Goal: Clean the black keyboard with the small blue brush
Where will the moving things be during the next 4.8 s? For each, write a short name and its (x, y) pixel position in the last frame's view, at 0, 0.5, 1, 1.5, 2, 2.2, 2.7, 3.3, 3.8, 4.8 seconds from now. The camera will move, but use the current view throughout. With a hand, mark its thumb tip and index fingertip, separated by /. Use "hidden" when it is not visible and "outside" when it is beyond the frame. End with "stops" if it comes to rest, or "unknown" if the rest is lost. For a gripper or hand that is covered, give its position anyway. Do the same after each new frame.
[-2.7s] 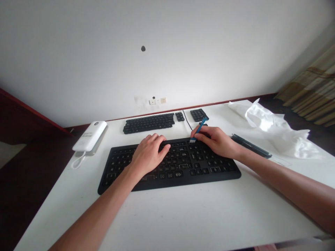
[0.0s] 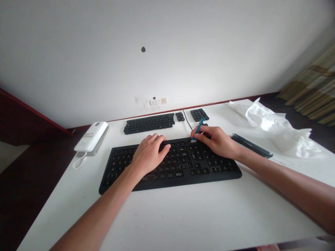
right hand: (194, 134)/(192, 137) (194, 133)/(189, 136) (194, 134)/(190, 137) (192, 137)/(189, 139) (194, 136)/(190, 138) (194, 136)/(191, 138) (196, 136)/(193, 137) (194, 142)/(193, 142) stops

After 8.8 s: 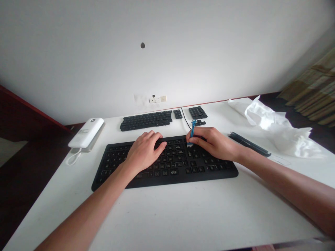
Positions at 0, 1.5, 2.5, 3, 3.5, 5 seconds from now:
small blue brush: (192, 133) (194, 134) (194, 135) (193, 136) (193, 139) (195, 146)
right hand: (190, 139)/(188, 143) (191, 141)/(189, 143) (190, 143)/(188, 145) (189, 144)/(187, 146) (190, 146)/(187, 147) (191, 156)/(191, 158)

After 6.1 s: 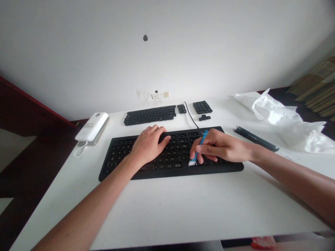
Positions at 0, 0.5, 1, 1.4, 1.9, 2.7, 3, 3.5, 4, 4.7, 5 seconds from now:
small blue brush: (199, 148) (200, 150) (204, 146) (207, 156) (201, 159) (200, 158) (199, 146) (209, 149) (209, 150) (216, 149) (213, 134)
right hand: (196, 154)/(198, 164) (197, 157)/(198, 165) (199, 152)/(203, 161) (201, 160)/(206, 170) (197, 164)/(196, 173) (198, 162)/(197, 173) (197, 152)/(196, 162) (198, 141)/(206, 161) (200, 143)/(205, 162) (201, 147)/(214, 161) (202, 125)/(203, 142)

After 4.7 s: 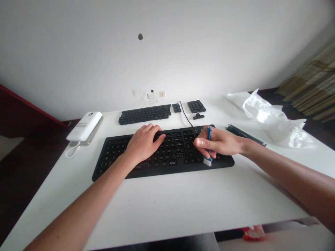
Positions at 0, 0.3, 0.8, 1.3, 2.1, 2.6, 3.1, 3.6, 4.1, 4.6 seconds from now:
small blue brush: (208, 146) (206, 132) (206, 130) (204, 131) (204, 133) (204, 133) (201, 137) (200, 137) (199, 139) (196, 135)
right hand: (194, 144)/(206, 158) (195, 123)/(197, 140) (195, 121)/(200, 139) (193, 126)/(197, 140) (192, 127)/(196, 141) (193, 127)/(199, 141) (192, 132)/(199, 143) (191, 131)/(200, 143) (190, 131)/(200, 144) (189, 130)/(194, 140)

